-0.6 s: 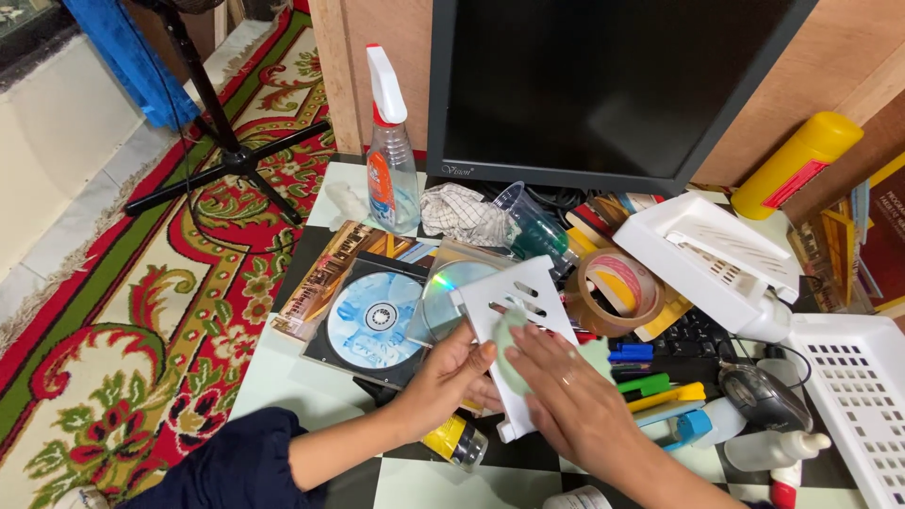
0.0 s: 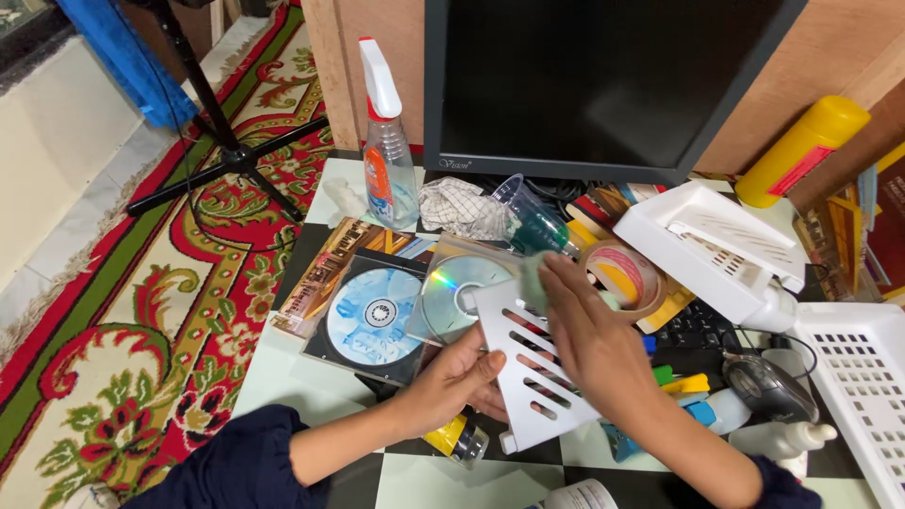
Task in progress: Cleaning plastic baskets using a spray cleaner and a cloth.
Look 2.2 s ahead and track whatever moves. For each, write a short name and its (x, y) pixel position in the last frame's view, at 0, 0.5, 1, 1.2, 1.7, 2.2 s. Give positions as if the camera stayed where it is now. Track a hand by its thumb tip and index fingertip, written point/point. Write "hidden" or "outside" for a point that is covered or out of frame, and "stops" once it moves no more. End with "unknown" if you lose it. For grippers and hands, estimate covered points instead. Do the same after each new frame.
white slotted plastic panel: (536, 361) (526, 323) (507, 304) (518, 311) (556, 350) (531, 346)
light green cloth: (542, 280) (535, 315) (562, 295) (587, 300) (585, 290) (553, 268)
left hand: (496, 353)/(514, 324) (486, 339)/(504, 320) (467, 319)/(487, 297) (480, 329)/(499, 298) (469, 322)/(520, 325) (486, 333)/(508, 323)
right hand: (554, 317)/(545, 272) (502, 354)/(483, 313) (576, 356)/(558, 310) (597, 318)/(593, 285) (605, 279)/(596, 300) (574, 327)/(548, 277)

